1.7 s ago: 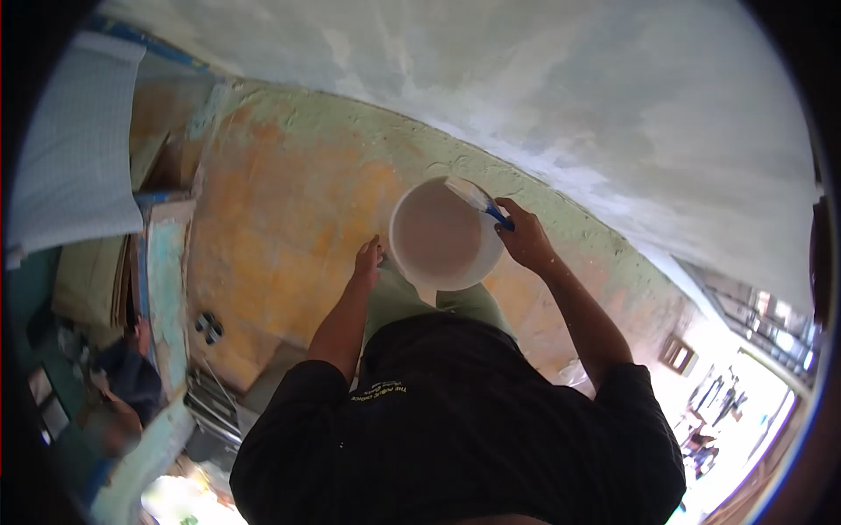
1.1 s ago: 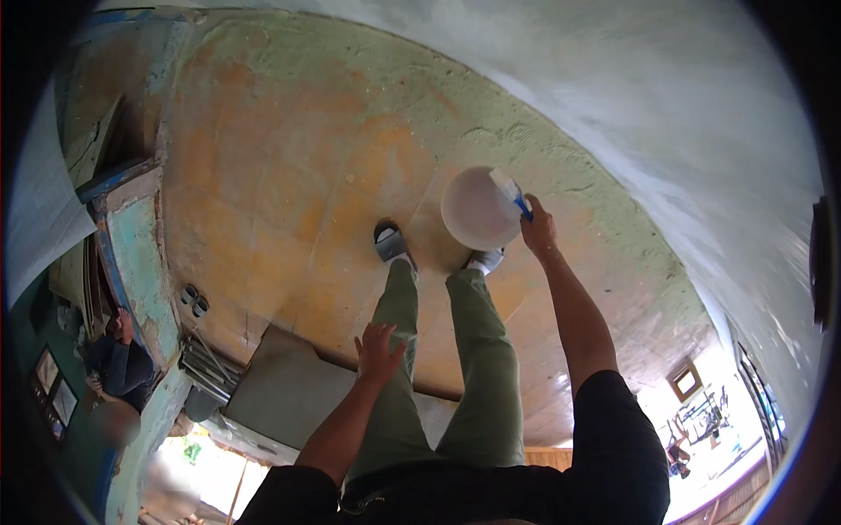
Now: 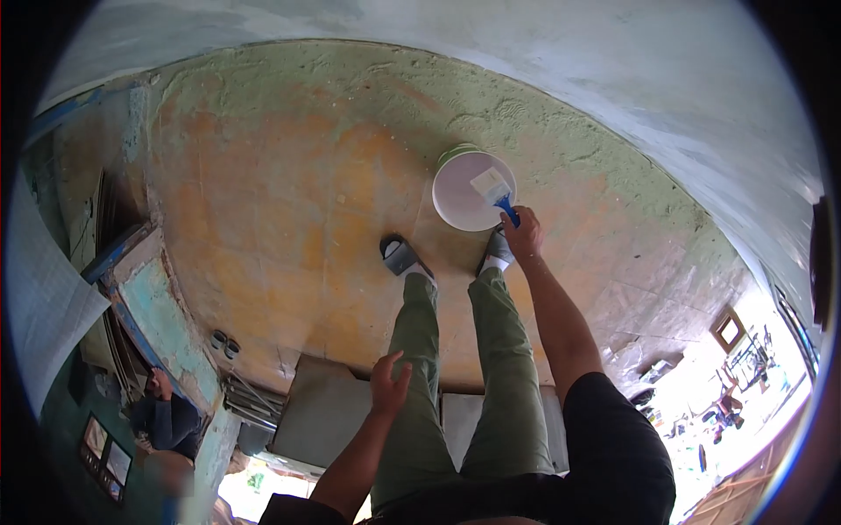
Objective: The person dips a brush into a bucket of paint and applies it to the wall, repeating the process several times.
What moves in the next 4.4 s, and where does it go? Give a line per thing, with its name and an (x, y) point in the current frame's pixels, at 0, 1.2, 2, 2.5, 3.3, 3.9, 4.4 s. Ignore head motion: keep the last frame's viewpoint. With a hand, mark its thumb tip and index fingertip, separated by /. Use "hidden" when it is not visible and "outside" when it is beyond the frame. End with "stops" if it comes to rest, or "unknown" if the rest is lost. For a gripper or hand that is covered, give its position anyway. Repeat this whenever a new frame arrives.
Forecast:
blue-handled paintbrush: (502, 201) (510, 92) (514, 55) (558, 66) (529, 81) (566, 65) (502, 78)
left hand: (410, 368)/(402, 355) (418, 381)/(409, 369) (420, 378)/(413, 366) (426, 375)/(416, 366) stops
right hand: (505, 216)/(514, 209) (503, 111)/(496, 115) (500, 75)/(502, 76) (550, 89)/(541, 85) (519, 97)/(517, 96) (556, 87)/(547, 71) (499, 87)/(491, 95)

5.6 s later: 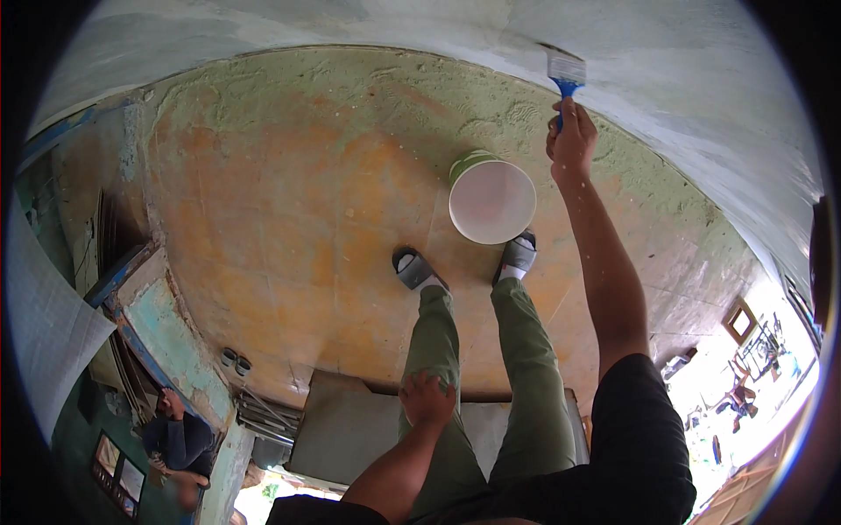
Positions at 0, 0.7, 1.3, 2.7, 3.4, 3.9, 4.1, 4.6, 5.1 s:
blue-handled paintbrush: (566, 85) (517, 73) (537, 84) (535, 103) (597, 122) (554, 92) (583, 131) (523, 229) (519, 199)
left hand: (451, 387)/(436, 380) (451, 388)/(436, 381) (454, 388)/(439, 379) (468, 389)/(453, 383) (469, 391)/(454, 383) (468, 392)/(453, 385) (469, 392)/(456, 385) (460, 289)/(451, 280) (467, 206)/(457, 202)
right hand: (568, 101)/(552, 109) (513, 87)/(509, 96) (537, 92)/(526, 101) (533, 108)/(523, 114) (597, 139)/(580, 133) (550, 99)/(540, 97) (580, 158)/(567, 149) (532, 251)/(533, 239) (526, 221)/(527, 216)

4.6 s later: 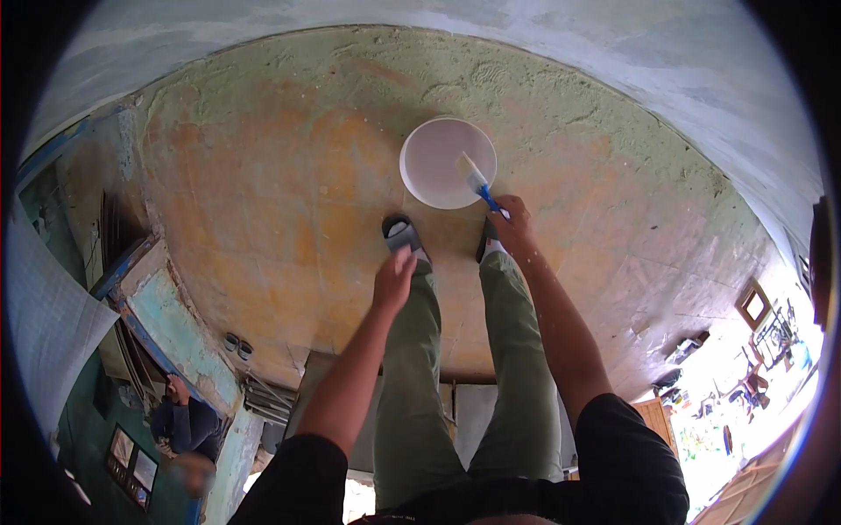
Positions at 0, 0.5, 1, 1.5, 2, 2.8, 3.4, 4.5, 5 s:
white paint bucket: (448, 163) (451, 160) (485, 136) stops
blue-handled paintbrush: (482, 190) (477, 158) (513, 136) (494, 134) (483, 128) (497, 171) (488, 172) (496, 172) (497, 169)
left hand: (414, 257)/(409, 249) (420, 170)/(414, 168) (457, 151)/(442, 142) (426, 263)/(413, 242) (417, 351)/(406, 335) (419, 345)/(416, 339) (427, 354)/(420, 346) (436, 357)/(427, 347) (437, 357)/(428, 347)
right hand: (493, 213)/(496, 201) (487, 181)/(489, 176) (523, 159)/(525, 156) (507, 157)/(508, 153) (486, 139)/(491, 135) (508, 207)/(510, 185) (498, 209)/(499, 186) (507, 198)/(510, 197) (500, 196)/(508, 195)

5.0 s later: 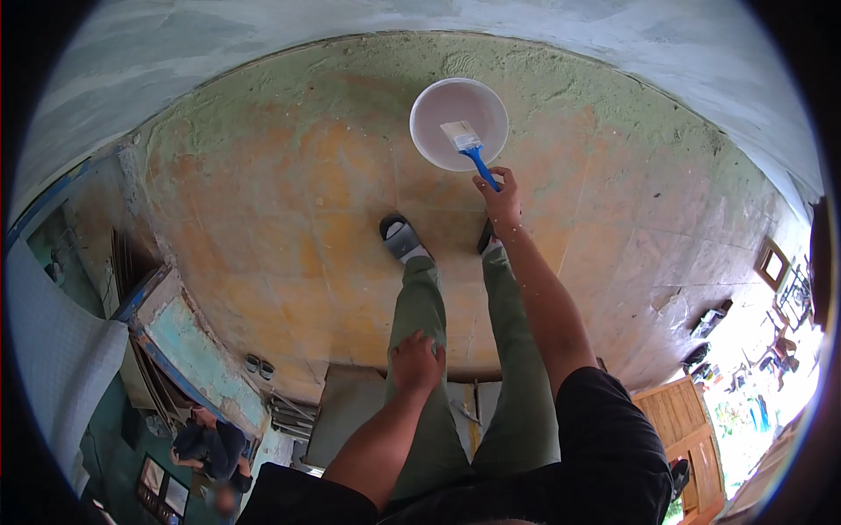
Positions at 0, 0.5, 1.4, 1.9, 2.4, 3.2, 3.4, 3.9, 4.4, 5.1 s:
blue-handled paintbrush: (472, 151) (475, 150) (475, 147) (478, 137) (472, 138) (451, 136) (453, 141) (468, 127) (491, 48) (553, 10)
right hand: (479, 177)/(488, 175) (491, 172)/(486, 182) (492, 163)/(496, 175) (493, 155)/(497, 167) (485, 155)/(491, 166) (457, 164)/(463, 152) (460, 164)/(464, 149) (477, 149)/(479, 149) (503, 75)/(492, 74) (557, 60)/(544, 52)

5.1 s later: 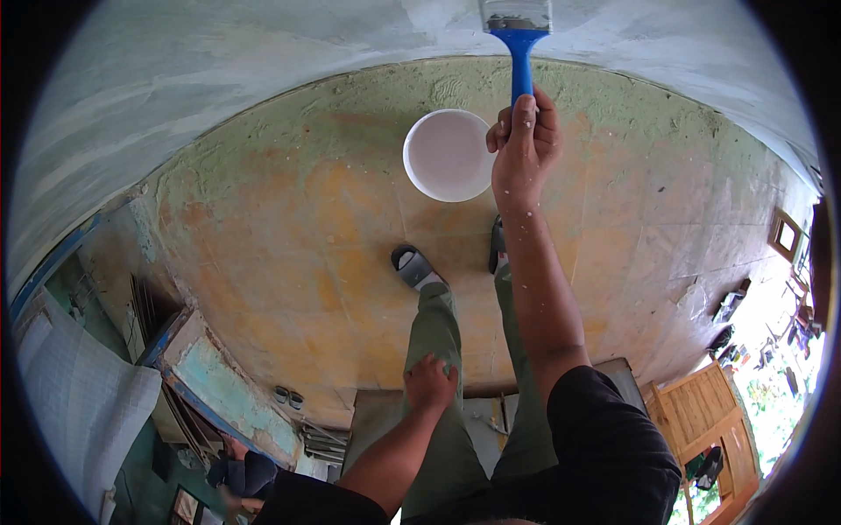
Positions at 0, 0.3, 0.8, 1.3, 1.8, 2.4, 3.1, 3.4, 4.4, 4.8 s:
blue-handled paintbrush: (519, 39) (496, 82) (484, 31) (555, 59) (583, 31) (508, 75) (507, 32) (466, 59) (471, 24) outside
right hand: (529, 95)/(517, 86) (503, 102)/(495, 109) (507, 75)/(492, 77) (562, 103)/(548, 108) (605, 94)/(588, 92) (515, 93)/(503, 103) (522, 81)/(500, 87) (478, 81)/(468, 97) (500, 62)/(480, 79) (553, 37)/(519, 48)

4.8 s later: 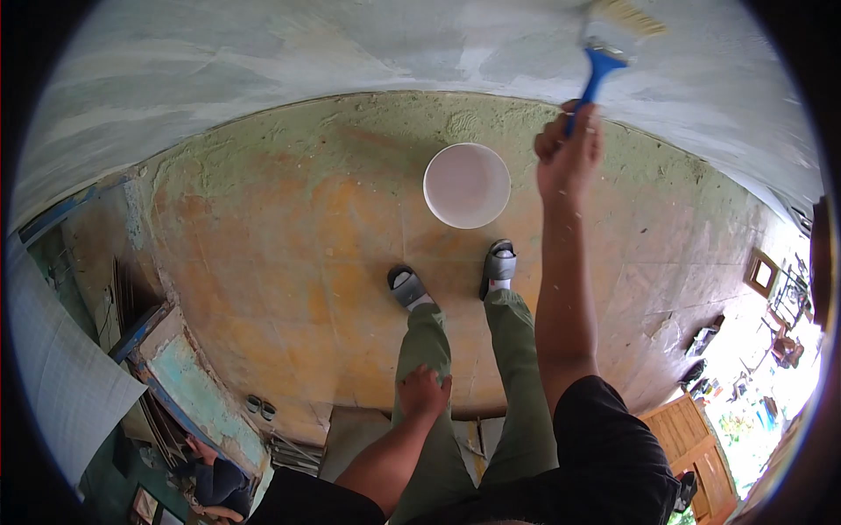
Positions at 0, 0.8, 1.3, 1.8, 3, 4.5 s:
blue-handled paintbrush: (605, 60) (743, 98) (556, 98) (667, 54) (574, 104) hidden
left hand: (448, 378)/(432, 374) (450, 381)/(434, 378) (448, 386)/(431, 381) (457, 392)/(432, 388) (375, 425)/(371, 425) (352, 450)/(350, 446)
right hand: (593, 107)/(564, 110) (704, 153)/(676, 141) (559, 133)/(558, 150) (658, 115)/(624, 113) (578, 144)/(584, 155) unknown

